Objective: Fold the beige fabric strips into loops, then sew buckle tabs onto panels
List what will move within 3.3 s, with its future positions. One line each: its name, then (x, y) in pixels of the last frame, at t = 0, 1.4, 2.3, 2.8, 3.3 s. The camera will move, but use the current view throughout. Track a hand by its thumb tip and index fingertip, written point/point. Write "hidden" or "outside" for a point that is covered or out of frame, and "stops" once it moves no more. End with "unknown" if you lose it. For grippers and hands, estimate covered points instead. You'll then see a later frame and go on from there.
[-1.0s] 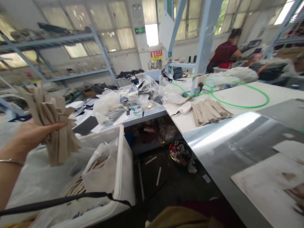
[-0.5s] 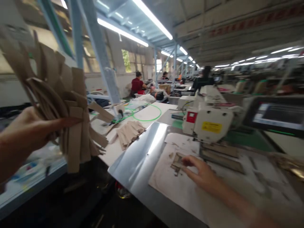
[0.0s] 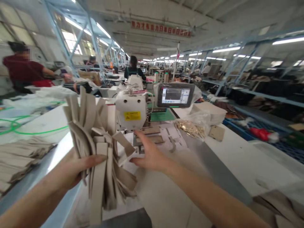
large bundle of beige fabric strips: hidden (105, 137) (93, 151) (83, 154) (134, 141)
right hand: (131, 162)/(132, 132) (114, 175)/(121, 142) (125, 163)/(114, 148) (126, 166)/(119, 151) (132, 152)/(132, 139)

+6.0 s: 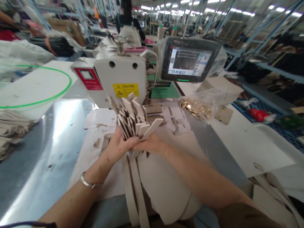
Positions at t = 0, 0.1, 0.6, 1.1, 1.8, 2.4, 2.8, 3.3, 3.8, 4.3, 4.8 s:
large bundle of beige fabric strips: (134, 124) (135, 123) (137, 123) (144, 125) (144, 125) (145, 125) (145, 125) (144, 126) (144, 127) (143, 128) (146, 126)
small bunch of beige fabric strips: hidden hidden hidden hidden hidden hidden (122, 120) (122, 117) (120, 117) (117, 119) (113, 120)
left hand: (139, 134)/(137, 118) (145, 141)/(144, 122) (139, 142)/(127, 112) (142, 148)/(136, 120) (128, 127)/(131, 118) (128, 124)/(129, 117) (126, 121)/(126, 120) (126, 118)/(125, 114) (125, 118)/(128, 117) (126, 120)/(129, 120) (123, 116)/(117, 114)
right hand: (126, 146)/(131, 135) (123, 147)/(131, 132) (123, 140)/(128, 124) unknown

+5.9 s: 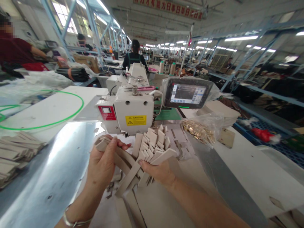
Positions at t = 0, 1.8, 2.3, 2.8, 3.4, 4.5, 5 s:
pair of beige fabric strips: (128, 212) (128, 212) (123, 209) (101, 184) (108, 163) (52, 157) hidden
left hand: (119, 139)/(115, 142) (86, 187)/(92, 180) outside (115, 183)/(113, 186) (117, 156)/(116, 163) (68, 156)/(65, 159) unknown
right hand: (141, 161)/(134, 151) (140, 162)/(138, 150) (140, 161)/(139, 153) (140, 161)/(140, 156) (140, 162)/(137, 150) (141, 164)/(139, 161) (140, 163)/(139, 154)

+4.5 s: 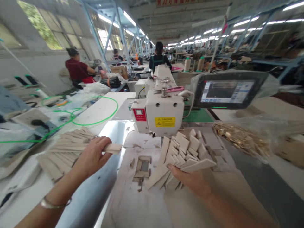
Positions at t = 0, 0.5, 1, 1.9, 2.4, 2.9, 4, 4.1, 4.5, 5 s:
handful of beige fabric strips: hidden hidden hidden (156, 150) (161, 151) (165, 151) (150, 153) (149, 156) (155, 156) (163, 159)
right hand: (169, 165)/(167, 162) (168, 164)/(166, 155) (169, 166)/(165, 148) (169, 166)/(166, 150) (169, 166)/(167, 148) (165, 167)/(163, 152) (170, 169)/(166, 152) (170, 167)/(167, 150) (168, 166)/(165, 145) (166, 169)/(169, 145)

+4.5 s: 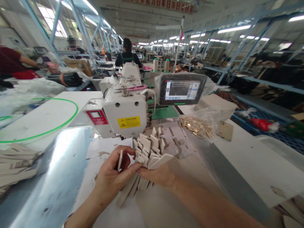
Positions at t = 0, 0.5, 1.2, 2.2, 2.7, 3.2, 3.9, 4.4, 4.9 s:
large bundle of beige fabric strips: (150, 156) (148, 155) (147, 153) (147, 151) (148, 149) (147, 151) (147, 157) stops
handful of beige fabric strips: (120, 161) (130, 162) (131, 167) (136, 166) (139, 165) (124, 167) (90, 162) (90, 165) (60, 163)
left hand: (137, 162)/(132, 155) (144, 166)/(136, 163) (140, 163)/(139, 153) (143, 164)/(138, 160) (153, 177)/(139, 161) (138, 166)/(129, 162) (103, 152)/(94, 151) (103, 158)/(91, 154) (81, 152)/(73, 154)
right hand: (136, 168)/(132, 147) (133, 172)/(136, 146) (129, 175)/(136, 139) (128, 183)/(137, 142) (129, 172)/(135, 144) (131, 180)/(135, 153) (137, 157)/(138, 147) (137, 158)/(138, 151) (137, 158)/(139, 151)

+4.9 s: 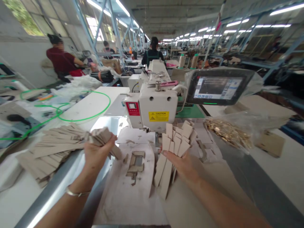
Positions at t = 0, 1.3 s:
left hand: (117, 136)/(112, 136) (121, 141)/(115, 145)

